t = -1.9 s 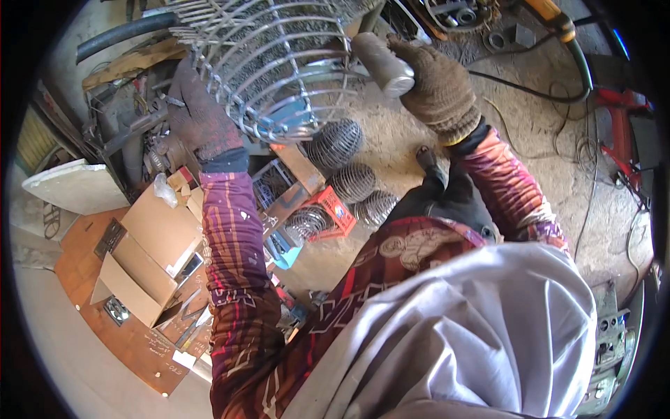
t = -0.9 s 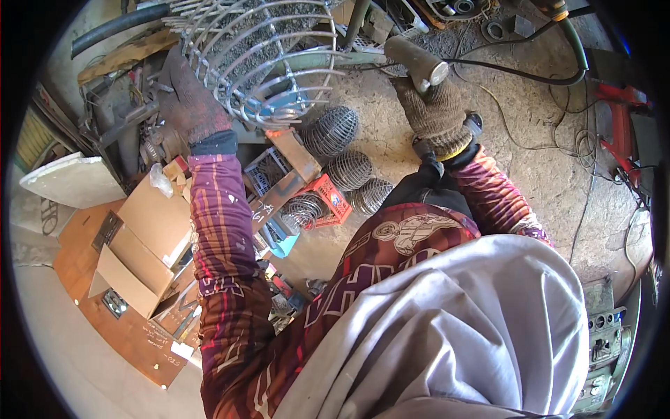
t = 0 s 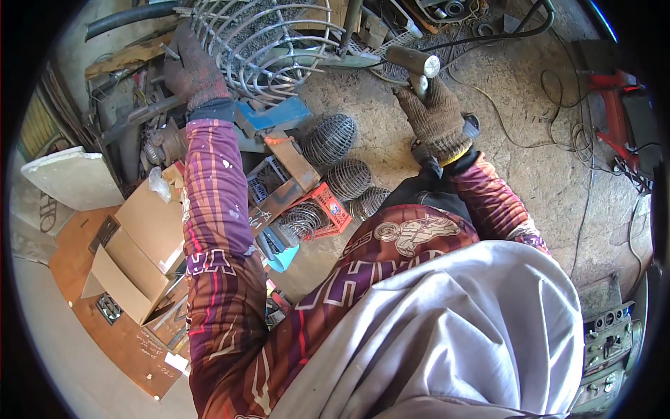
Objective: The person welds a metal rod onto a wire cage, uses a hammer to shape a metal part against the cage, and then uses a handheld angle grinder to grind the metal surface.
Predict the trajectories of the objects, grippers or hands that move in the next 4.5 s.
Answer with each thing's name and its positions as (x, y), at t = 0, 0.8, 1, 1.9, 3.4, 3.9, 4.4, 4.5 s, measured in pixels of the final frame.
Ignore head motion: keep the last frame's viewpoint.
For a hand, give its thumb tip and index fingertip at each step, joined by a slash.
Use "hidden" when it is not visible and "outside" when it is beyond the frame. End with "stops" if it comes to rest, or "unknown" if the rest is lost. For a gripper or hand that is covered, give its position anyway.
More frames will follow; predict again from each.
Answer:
metal hammer with cylindrical head: (414, 63) (363, 42) (364, 40) (420, 109) (426, 141) (487, 175) (509, 204) (505, 194)
short thin metal rod: (171, 51) (170, 60) (171, 62) (174, 45) hidden (201, 99) hidden hidden
left hand: (190, 29)/(188, 29) (185, 36)/(188, 27) (187, 40)/(189, 32) (189, 28)/(188, 31) (184, 22)/(182, 27) (209, 90)/(220, 83) (360, 214)/(356, 209) (353, 212)/(349, 207)
right hand: (398, 95)/(409, 75) (372, 59)/(365, 22) (369, 60)/(367, 25) (418, 126)/(422, 108) (422, 153)/(431, 139) (475, 181)/(480, 184) (496, 208)/(498, 214) (494, 202)/(497, 207)

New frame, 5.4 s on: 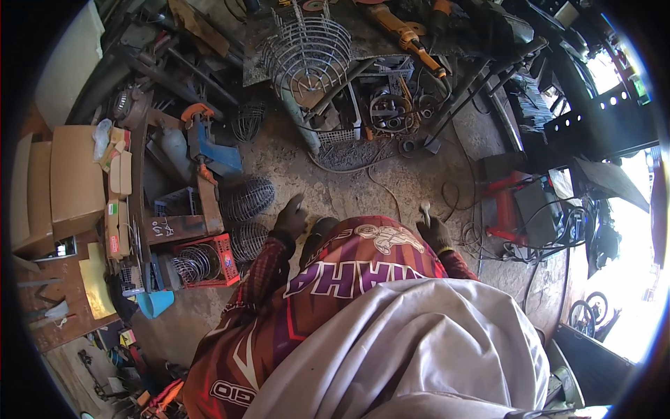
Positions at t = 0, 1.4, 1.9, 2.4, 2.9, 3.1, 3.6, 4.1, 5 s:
metal hammer with cylindrical head: (426, 212) (259, 26) (262, 34) (265, 30) (265, 30) hidden hidden hidden hidden
orange angle grinder with red disc: (402, 34) (402, 34) (402, 34) (410, 30) (401, 30) (401, 32) (420, 61) (402, 102) (392, 96)
left hand: (305, 211)/(302, 198) (264, 45)/(251, 41) (264, 45)/(254, 45) (248, 48)/(244, 43) (327, 76)/(321, 65) (414, 80)/(403, 67) (459, 74)/(441, 62) (431, 109)/(422, 99) (419, 104)/(410, 94)
right hand: (419, 222)/(427, 222) (399, 95)/(403, 85) (404, 75)/(407, 65) (430, 69)/(444, 69) (432, 58)/(420, 64) (432, 68)/(426, 73) (475, 126)/(465, 112) (455, 158)/(452, 127) (447, 153)/(444, 119)

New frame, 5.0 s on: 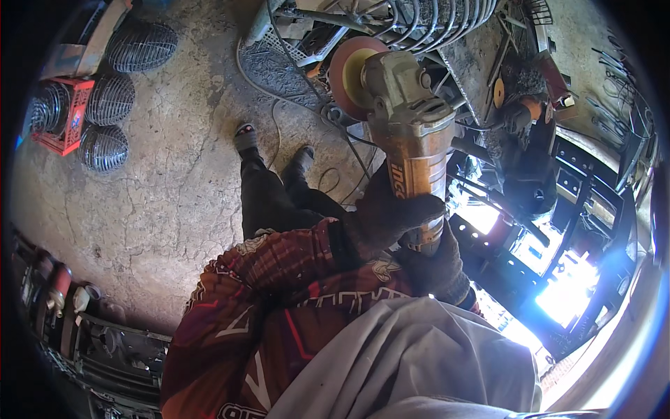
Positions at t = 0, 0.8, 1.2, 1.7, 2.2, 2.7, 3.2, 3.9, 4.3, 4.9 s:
orange angle grinder with red disc: (412, 136) (411, 137) (412, 138) (412, 135) (410, 132) (413, 133) (419, 148) (424, 145) (422, 142) (418, 137)
left hand: (436, 205)/(433, 166) (437, 208)/(435, 164) (436, 209)/(435, 166) (435, 203)/(432, 164) (437, 203)/(440, 174) (440, 211)/(437, 178) (443, 216)/(442, 176) (448, 213)/(445, 171) (448, 210)/(446, 168) (447, 206)/(444, 172)
right hand: (392, 246)/(423, 207) (395, 247)/(424, 212) (390, 242)/(427, 211) (394, 245)/(426, 208) (395, 246)/(425, 207) (396, 253)/(424, 214) (400, 249)/(430, 215) (405, 246)/(432, 210) (406, 246)/(434, 209) (412, 246)/(435, 206)

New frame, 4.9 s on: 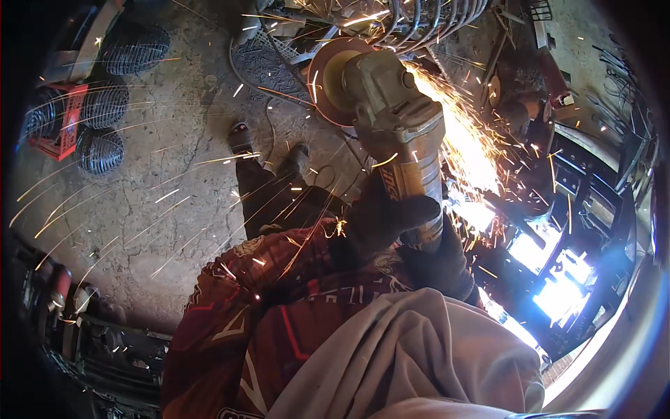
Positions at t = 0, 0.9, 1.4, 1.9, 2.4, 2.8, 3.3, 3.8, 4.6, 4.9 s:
orange angle grinder with red disc: (402, 134) (407, 140) (418, 142) (416, 138) (417, 135) (415, 135) (411, 133) (424, 138) (427, 129) (425, 127)
left hand: (431, 207)/(429, 171) (435, 211)/(433, 171) (445, 209)/(443, 168) (446, 204)/(443, 170) (450, 205)/(445, 166) (444, 208)/(439, 177) (442, 199)/(440, 167) (449, 202)/(449, 173) (458, 191)/(452, 154) (458, 188)/(452, 158)
right hand: (399, 247)/(424, 206) (401, 245)/(425, 211) (408, 232)/(431, 205) (412, 234)/(440, 206) (410, 242)/(432, 201) (410, 244)/(429, 204) (405, 236)/(428, 198) (414, 236)/(437, 198) (421, 224)/(441, 191) (428, 224)/(445, 192)

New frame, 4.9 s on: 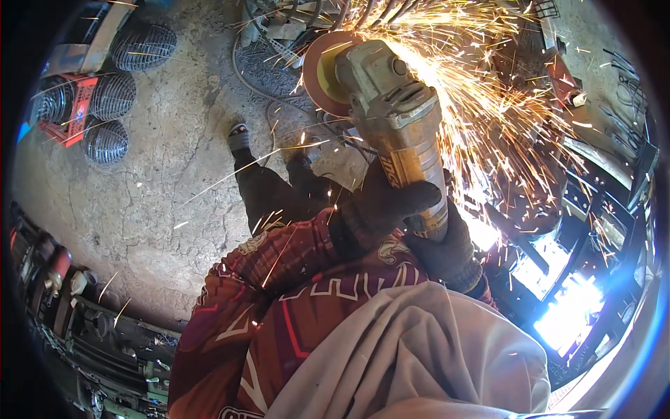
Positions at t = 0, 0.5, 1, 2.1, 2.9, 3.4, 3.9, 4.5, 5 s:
orange angle grinder with red disc: (401, 123) (402, 121) (406, 110) (434, 107) (432, 87) (437, 73) (443, 61) (417, 79) (449, 76)
left hand: (432, 192)/(431, 157) (433, 190)/(430, 161) (437, 180)/(436, 149) (483, 189)/(471, 142) (471, 182)/(465, 154) (458, 166)/(450, 133) (236, 165)/(229, 163) (217, 208)/(207, 193) (233, 222)/(219, 200)
right hand: (405, 235)/(429, 199) (409, 234)/(423, 200) (401, 224)/(426, 187) (431, 231)/(439, 199) (381, 229)/(394, 189) (372, 201)/(374, 186) (413, 130)/(404, 128) (419, 117)/(407, 108) (276, 227)/(289, 215)

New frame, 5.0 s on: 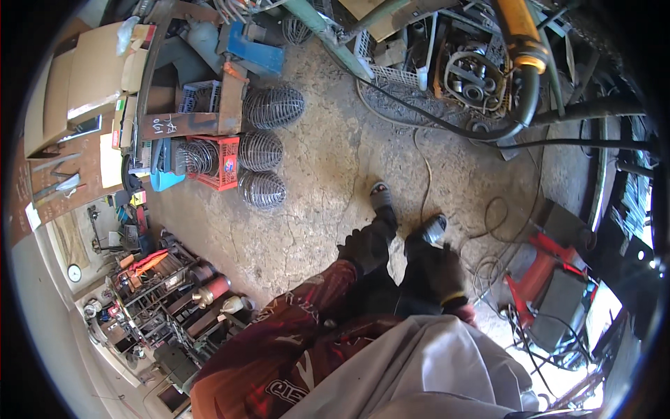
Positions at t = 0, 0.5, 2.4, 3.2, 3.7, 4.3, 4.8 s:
left hand: (383, 252)/(369, 229) (380, 247)/(369, 227) (311, 194)/(314, 192) (269, 130)/(270, 126) outside outside outside
right hand: (432, 257)/(449, 244) (422, 278)/(431, 270) (482, 211)/(483, 217) (530, 158)/(533, 156) (415, 236)/(413, 247) (401, 223)/(394, 228) (434, 214)/(428, 216)

